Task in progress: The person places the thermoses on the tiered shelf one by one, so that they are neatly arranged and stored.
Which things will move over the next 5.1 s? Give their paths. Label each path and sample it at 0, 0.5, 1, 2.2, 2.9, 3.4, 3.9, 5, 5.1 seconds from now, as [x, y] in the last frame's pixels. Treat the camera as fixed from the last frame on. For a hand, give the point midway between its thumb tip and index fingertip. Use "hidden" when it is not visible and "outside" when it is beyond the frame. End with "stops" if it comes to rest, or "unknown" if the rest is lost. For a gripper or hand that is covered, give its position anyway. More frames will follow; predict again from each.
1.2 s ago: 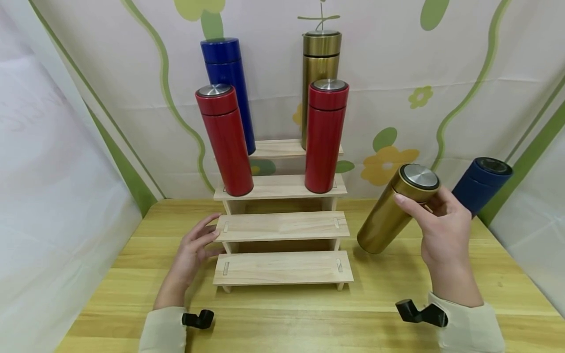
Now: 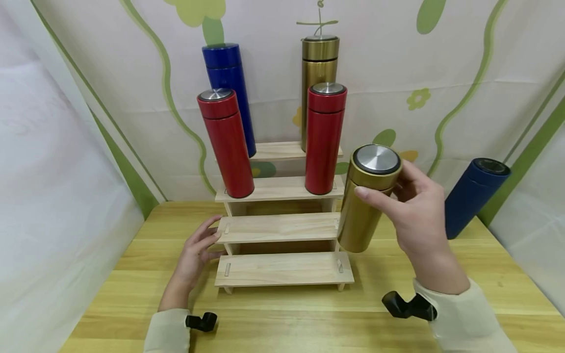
gold thermos: [366, 199] [335, 203] [302, 199] [252, 192] [225, 195] stops
right hand: [370, 174] [331, 174] [297, 170] [240, 162] [210, 164] [207, 162] [208, 162] [211, 166] [213, 169]

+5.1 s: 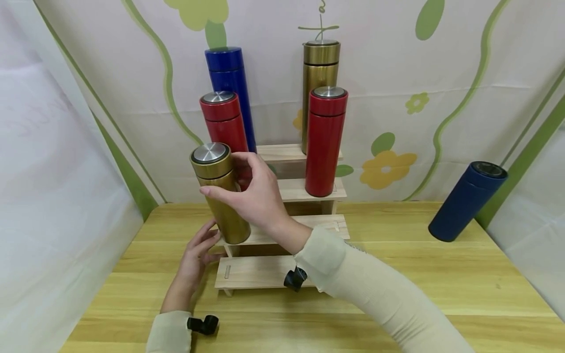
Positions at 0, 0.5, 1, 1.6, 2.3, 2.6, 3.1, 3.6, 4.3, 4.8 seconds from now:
right hand: [215, 171] [242, 191] [303, 221] [381, 202] [422, 198] [426, 196] [465, 194] [506, 184] [485, 180] [483, 179]

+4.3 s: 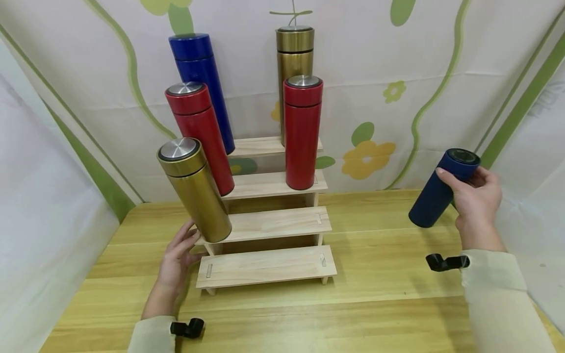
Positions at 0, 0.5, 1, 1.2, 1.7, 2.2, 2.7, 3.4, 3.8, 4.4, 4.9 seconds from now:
dark blue thermos: [443, 187] [443, 188] [443, 188] [444, 190] [441, 196] [443, 196] [443, 196] [426, 195] [412, 194] [397, 195] [391, 196]
right hand: [460, 167] [458, 166] [455, 168] [454, 175] [451, 186] [452, 189] [453, 189] [438, 181] [424, 181] [408, 181] [400, 183]

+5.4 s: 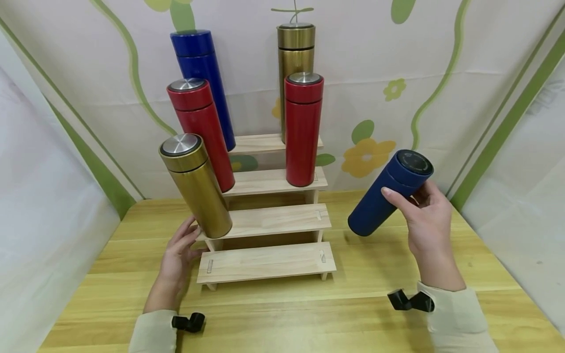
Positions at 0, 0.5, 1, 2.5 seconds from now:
dark blue thermos: [389, 193] [385, 186] [351, 174] [307, 178]
right hand: [397, 180] [393, 172] [356, 156] [307, 158]

